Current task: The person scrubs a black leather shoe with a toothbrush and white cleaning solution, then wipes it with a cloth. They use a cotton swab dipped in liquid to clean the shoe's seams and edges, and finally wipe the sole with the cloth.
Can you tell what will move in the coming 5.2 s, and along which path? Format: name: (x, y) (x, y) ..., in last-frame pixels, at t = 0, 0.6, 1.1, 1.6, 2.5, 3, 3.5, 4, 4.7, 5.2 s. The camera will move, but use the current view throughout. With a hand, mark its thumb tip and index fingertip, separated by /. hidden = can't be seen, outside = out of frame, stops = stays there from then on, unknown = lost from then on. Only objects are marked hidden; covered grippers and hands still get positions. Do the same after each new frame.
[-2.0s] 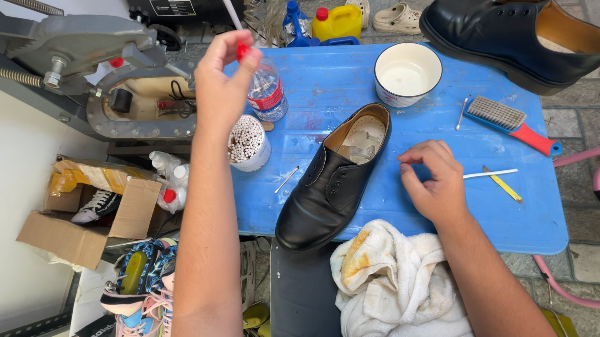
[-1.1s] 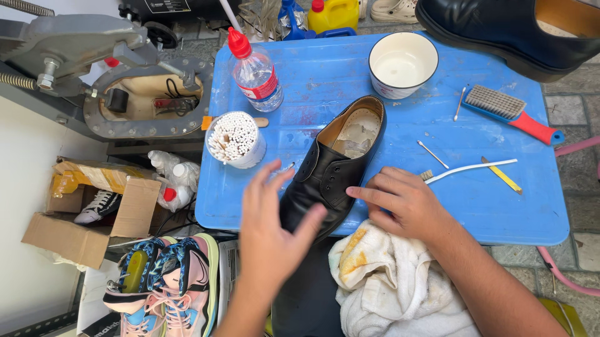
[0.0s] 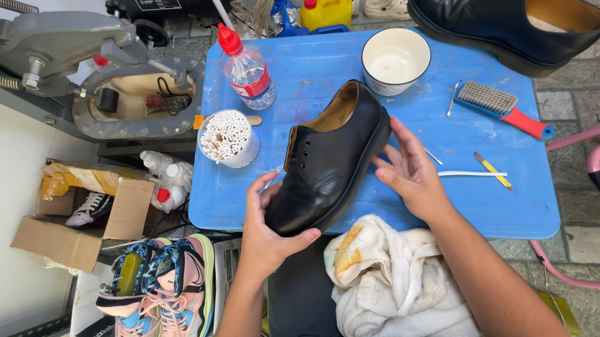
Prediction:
black leather shoe: (328, 161) (345, 164) (370, 160) (377, 150) (373, 152) (374, 154) (375, 161) (343, 179) (314, 154) (318, 159)
small yellow craft knife: (493, 170) (493, 170) (493, 170) (493, 170) (493, 170) (493, 170) (493, 170) (493, 165) (492, 158) (386, 194)
left hand: (318, 233)/(272, 172) (311, 251)/(281, 182) (256, 192)/(271, 189) (346, 220)/(341, 203) (342, 219)/(333, 213) (350, 225)/(313, 183) (342, 204)/(338, 142) (321, 221)/(327, 177) (322, 190)/(309, 160) (333, 202)/(319, 167)
right hand: (384, 172)/(399, 117) (418, 171)/(420, 110) (435, 168)/(421, 131) (422, 175)/(424, 131) (417, 180)/(434, 128) (415, 184)/(434, 123) (427, 166)/(432, 114) (484, 146)/(493, 125) (493, 167)/(496, 153) (397, 205)/(395, 192)

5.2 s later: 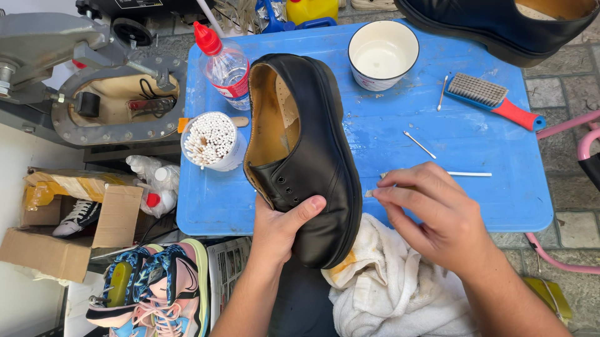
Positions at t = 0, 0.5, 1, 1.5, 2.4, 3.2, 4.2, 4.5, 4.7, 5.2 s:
black leather shoe: (303, 159) (306, 161) (306, 161) (298, 159) (285, 170) (292, 186) (303, 204) (306, 201) (292, 191) (284, 196)
stained white cloth: (398, 286) (398, 286) (398, 286) (398, 286) (398, 286) (394, 292) (373, 285) (377, 271) (379, 283) (375, 267)
small yellow craft knife: (372, 193) (361, 196) (364, 201) (401, 191) (447, 151) (458, 161) stops
left hand: (320, 202)/(305, 166) (324, 201)/(304, 164) (324, 201)/(300, 162) (304, 194)/(297, 166) (233, 172)/(302, 157) (241, 194)/(310, 173) (260, 205)/(308, 193) (256, 192)/(303, 181) (245, 183)/(296, 174) (246, 193)/(301, 183)
right hand: (385, 202)/(381, 190) (379, 213)/(369, 197) (378, 214)/(374, 203) (400, 196)/(400, 184) (451, 159)/(448, 152) (368, 272)/(367, 243) (341, 268)/(331, 252) (354, 234)/(353, 195) (330, 255)/(325, 217) (364, 210)/(373, 182)

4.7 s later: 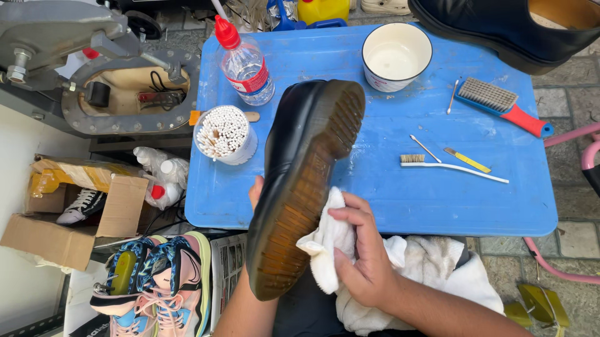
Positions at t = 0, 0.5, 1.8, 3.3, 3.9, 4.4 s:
black leather shoe: (302, 185) (293, 189) (306, 202) (343, 209) (257, 206) (229, 199)
stained white cloth: (394, 276) (388, 261) (394, 253) (397, 293) (412, 248) (404, 255)
left hand: (255, 175)/(307, 169) (256, 185)/(311, 177) (257, 201)/(305, 200) (319, 246)/(282, 235) (210, 233)/(195, 221) (182, 232)/(173, 220)
right hand: (338, 250)/(336, 212) (375, 206)/(385, 179) (380, 181)/(413, 151) (472, 223)/(385, 173) (409, 155)/(413, 135) (363, 214)/(368, 171)

